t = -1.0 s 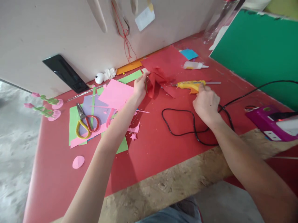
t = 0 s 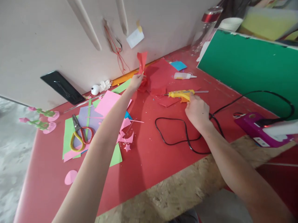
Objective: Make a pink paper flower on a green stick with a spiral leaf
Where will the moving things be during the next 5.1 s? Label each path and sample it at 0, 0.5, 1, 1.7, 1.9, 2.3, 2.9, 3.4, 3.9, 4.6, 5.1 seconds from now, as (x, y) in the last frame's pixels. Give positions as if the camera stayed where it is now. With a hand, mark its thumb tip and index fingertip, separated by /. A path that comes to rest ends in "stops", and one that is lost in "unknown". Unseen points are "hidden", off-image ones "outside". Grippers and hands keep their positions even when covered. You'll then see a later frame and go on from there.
yellow hot glue gun: (184, 95) (185, 96) (186, 95) (186, 95) (185, 95) (190, 94) (193, 92) (198, 92) stops
thin green stick: (141, 75) (153, 83) (160, 83) (157, 91) (157, 91) (159, 92) (163, 97) (164, 98) (164, 93) (157, 85) (160, 91)
crumpled red paper sheet: (142, 69) (146, 77) stops
left hand: (145, 73)/(146, 74) (154, 86)/(156, 85) (158, 88)/(160, 89) (158, 95)/(160, 94) (159, 94)/(160, 94) (158, 95)/(160, 94) (159, 95)/(158, 97) (158, 96)/(158, 97) (158, 95)/(158, 96) (158, 87)/(154, 92) (162, 95)/(161, 93)
right hand: (188, 102)/(188, 94) (190, 103)/(189, 93) (189, 104)/(189, 92) (190, 103)/(190, 92) (190, 104)/(191, 93) (188, 103)/(192, 94) (195, 102)/(200, 90) (168, 107)/(165, 103) stops

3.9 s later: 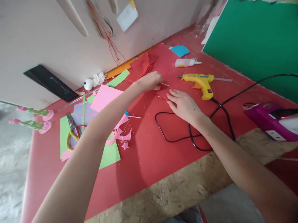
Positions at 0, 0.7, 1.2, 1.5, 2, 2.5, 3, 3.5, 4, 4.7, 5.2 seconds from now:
thin green stick: (164, 84) (156, 75) (159, 83) (160, 83) (161, 89) (162, 88) (163, 92) (161, 93) (159, 91) (132, 61) (128, 84)
left hand: (157, 87)/(157, 88) (157, 78)/(153, 84) (161, 87)/(161, 85) (159, 86)/(158, 85) (158, 88)/(159, 87) (160, 86)/(160, 87) (158, 86)/(159, 89) (157, 86)/(158, 90) (154, 86)/(157, 84) (133, 65)/(131, 65) (139, 67)/(136, 63)
right hand: (169, 101)/(165, 95) (169, 101)/(165, 95) (169, 100)/(165, 95) (169, 101)/(165, 95) (169, 101)/(166, 95) (157, 80)/(159, 76) (159, 82)/(161, 78) (159, 78)/(160, 78) (154, 74)/(155, 71) unknown

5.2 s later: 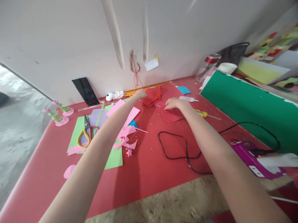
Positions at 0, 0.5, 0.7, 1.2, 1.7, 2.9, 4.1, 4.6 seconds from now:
yellow hot glue gun: (201, 113) (201, 113) (201, 113) (198, 114) hidden (152, 132) stops
thin green stick: (143, 104) (134, 129) (129, 145) (156, 135) (169, 120) (124, 154) (120, 159) (121, 159)
left hand: (152, 93)/(151, 90) (133, 132)/(137, 137) (129, 148)/(134, 153) (154, 139)/(156, 146) (164, 123)/(167, 124) (123, 155)/(131, 163) (123, 156)/(129, 161) (123, 157)/(128, 160)
right hand: (163, 108)/(164, 105) (164, 100)/(166, 96) (176, 103)/(179, 99) (194, 116)/(199, 113) unknown

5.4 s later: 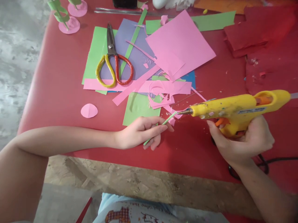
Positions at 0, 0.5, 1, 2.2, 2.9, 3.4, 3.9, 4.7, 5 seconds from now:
yellow hot glue gun: (240, 110) (241, 109) (240, 110) (239, 112) (242, 111) (243, 105) (296, 86) (290, 89) (290, 89)
pink paper flower bud with star base: (172, 121) (172, 121) (172, 121) (172, 121) (172, 121) (172, 121) (172, 121) (185, 117) (195, 115)
left hand: (168, 127)/(171, 133) (171, 129)/(173, 133) (168, 127)/(172, 133) (169, 127)/(171, 133) (167, 127)/(172, 134) (167, 127)/(172, 133) (173, 129)/(169, 135) (172, 126)/(164, 132) (173, 126)/(165, 133)
right hand: (204, 119)/(232, 129) (202, 119)/(230, 128) (204, 120)/(232, 131) (203, 121)/(232, 127) (199, 124)/(232, 117) (202, 118)/(235, 127) (257, 86)/outside (189, 120)/(185, 116) (193, 119)/(199, 116)

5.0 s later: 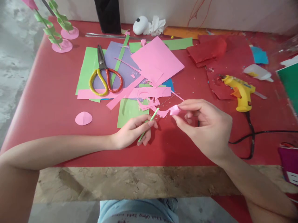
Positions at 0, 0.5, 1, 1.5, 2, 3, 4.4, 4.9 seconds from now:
thin green stick: (149, 125) (148, 119) (149, 121) (151, 123) (154, 122) (155, 123) (155, 122) (159, 125)
pink paper flower bud with star base: (175, 110) (161, 118) (175, 112) (172, 110) (175, 109) (172, 112) (164, 110) (171, 116)
left hand: (159, 120)/(155, 129) (156, 116)/(157, 125) (156, 118)/(156, 129) (157, 122)/(154, 127) (158, 126)/(155, 128) (158, 127)/(157, 128) (158, 126)/(157, 130) (160, 131)/(160, 133)
right hand: (174, 114)/(177, 111) (162, 120)/(157, 116) (169, 118)/(174, 106) (171, 115)/(169, 100) (169, 119)/(170, 103) (165, 120)/(169, 107) (175, 106)/(165, 109) (178, 117)/(169, 105)

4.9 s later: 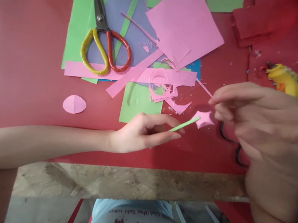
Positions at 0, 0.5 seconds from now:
thin green stick: (179, 127) (183, 133)
pink paper flower bud with star base: (203, 119) (206, 127)
left hand: (182, 137)/(177, 137) (178, 141)/(181, 143)
right hand: (228, 127)/(206, 101) (201, 118)/(208, 124)

